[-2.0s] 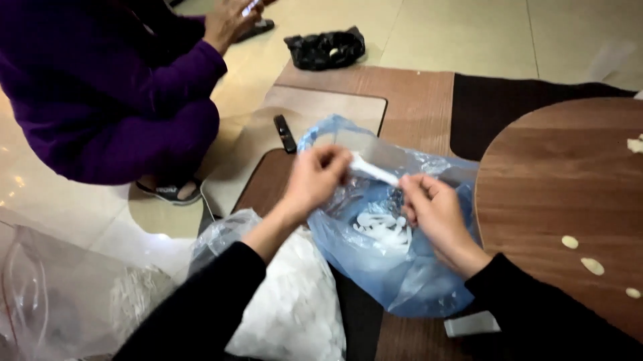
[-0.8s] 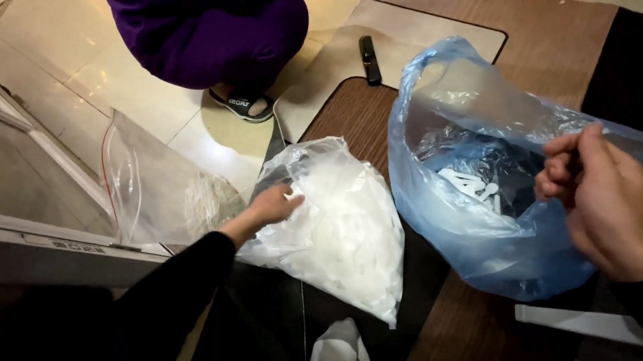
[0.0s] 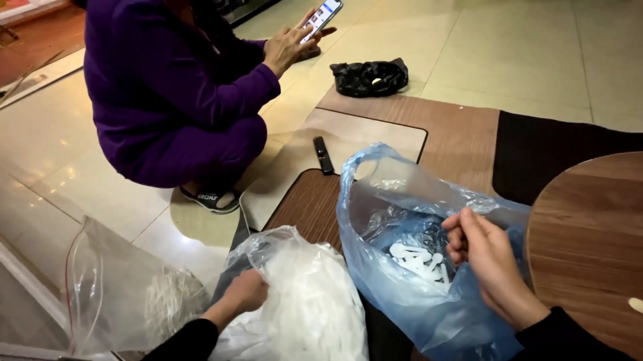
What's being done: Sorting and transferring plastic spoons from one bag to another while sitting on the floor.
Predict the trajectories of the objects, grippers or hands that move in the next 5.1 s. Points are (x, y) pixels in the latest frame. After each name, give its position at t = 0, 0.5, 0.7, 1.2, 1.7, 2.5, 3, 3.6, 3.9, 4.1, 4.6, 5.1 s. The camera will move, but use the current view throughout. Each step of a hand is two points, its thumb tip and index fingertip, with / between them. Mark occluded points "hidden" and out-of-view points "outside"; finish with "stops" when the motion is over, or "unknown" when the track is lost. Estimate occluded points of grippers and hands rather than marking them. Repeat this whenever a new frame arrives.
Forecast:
bunch of white plastic spoons: hidden (245, 287) (221, 265) (366, 186) (441, 187) (473, 220) (470, 225) (468, 212) (469, 219) (452, 235) (447, 227) (456, 224)
left hand: (263, 287)/(260, 282) (230, 284)/(235, 286) (192, 272)/(179, 272) (350, 202)/(358, 195) (436, 204)/(443, 191) (454, 230)/(443, 222) (462, 245)/(439, 225) (471, 222)/(463, 201) (464, 224)/(474, 198) (448, 213)/(445, 199) (440, 198)/(429, 207) (411, 182)/(405, 192)
right hand: (467, 211)/(445, 230) (464, 211)/(443, 231) (462, 211)/(439, 231) (447, 209)/(411, 214) (484, 195)/(423, 209) (465, 217)/(442, 222) (459, 224)/(438, 233) (458, 224)/(438, 227) (453, 227)/(432, 228) (450, 221)/(421, 225) (438, 227)/(419, 227) (446, 220)/(429, 225)

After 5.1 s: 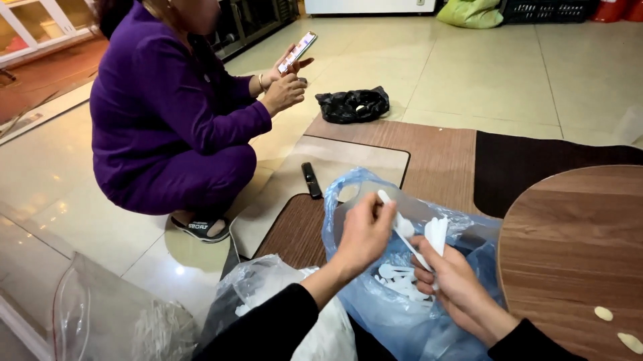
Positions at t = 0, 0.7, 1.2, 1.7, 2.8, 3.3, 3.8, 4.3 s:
bunch of white plastic spoons: (434, 244) (425, 243) (442, 241) (426, 245) (474, 253) (462, 248) (473, 241) (466, 257)
white plastic spoon: (403, 231) (404, 253) (365, 206) hidden hidden hidden hidden hidden
white plastic spoon: hidden hidden hidden hidden hidden (439, 253) (376, 200) hidden
left hand: (388, 205)/(384, 215) (396, 232)/(395, 240) (343, 198)/(355, 198) (408, 232)/(403, 237) (363, 211)/(371, 213) (423, 241)/(424, 246) (354, 191)/(359, 207) (351, 192)/(357, 213)
right hand: (424, 240)/(410, 247) (418, 243)/(402, 249) (442, 229)/(428, 236) (424, 241)/(409, 251) (461, 249)/(447, 246) (447, 240)/(443, 258) (462, 240)/(453, 259) (464, 247)/(441, 243)

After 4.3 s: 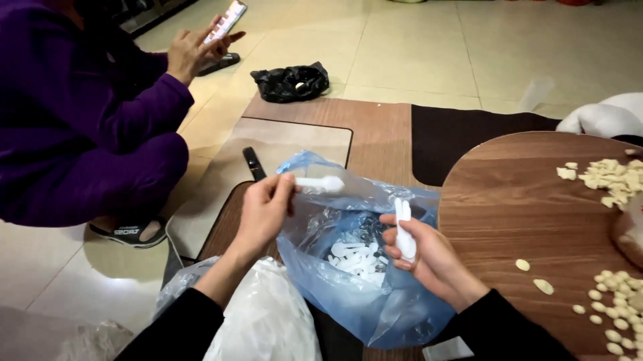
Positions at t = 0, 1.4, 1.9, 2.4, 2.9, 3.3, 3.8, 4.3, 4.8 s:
bunch of white plastic spoons: (405, 229) (383, 226) (392, 227) (398, 229) hidden hidden hidden hidden hidden
white plastic spoon: hidden (374, 217) (359, 222) (312, 189) hidden hidden hidden hidden hidden
white plastic spoon: hidden (387, 226) (392, 227) (398, 229) (380, 238) (363, 222) (340, 209) hidden hidden
left hand: (289, 177)/(298, 198) (344, 214)/(339, 191) (354, 214)/(346, 225) (294, 181)/(296, 196) (375, 220)/(368, 228) (348, 209)/(340, 224) (313, 199)/(312, 203) (171, 215)/(174, 207) (188, 336)/(181, 333)
right hand: (403, 220)/(382, 218) (377, 232)/(361, 235) (379, 228)/(369, 238) (393, 220)/(386, 214) (379, 228)/(375, 237) (375, 229)/(370, 239) (403, 206)/(392, 232) (405, 199)/(393, 223) (418, 187)/(406, 207)

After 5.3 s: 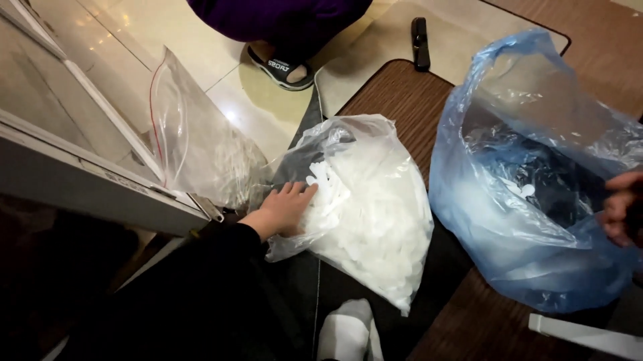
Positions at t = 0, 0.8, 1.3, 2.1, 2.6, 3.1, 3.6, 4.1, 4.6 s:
bunch of white plastic spoons: hidden hidden (301, 177) (331, 117) outside outside outside outside outside
white plastic spoon: hidden hidden hidden hidden hidden hidden hidden (494, 206) (500, 121)
left hand: (297, 232)/(313, 183) (315, 192)/(302, 184) (298, 174)/(282, 181) (328, 123)/(309, 138) outside/(623, 139) outside outside/(628, 208) (589, 144)/(561, 170) (526, 49)/(545, 54)
right hand: (639, 181)/(609, 179) (597, 177)/(569, 190) (592, 176)/(563, 191) (614, 159)/(554, 177) outside/(608, 140) outside outside/(617, 173) outside/(642, 171) outside/(617, 167)

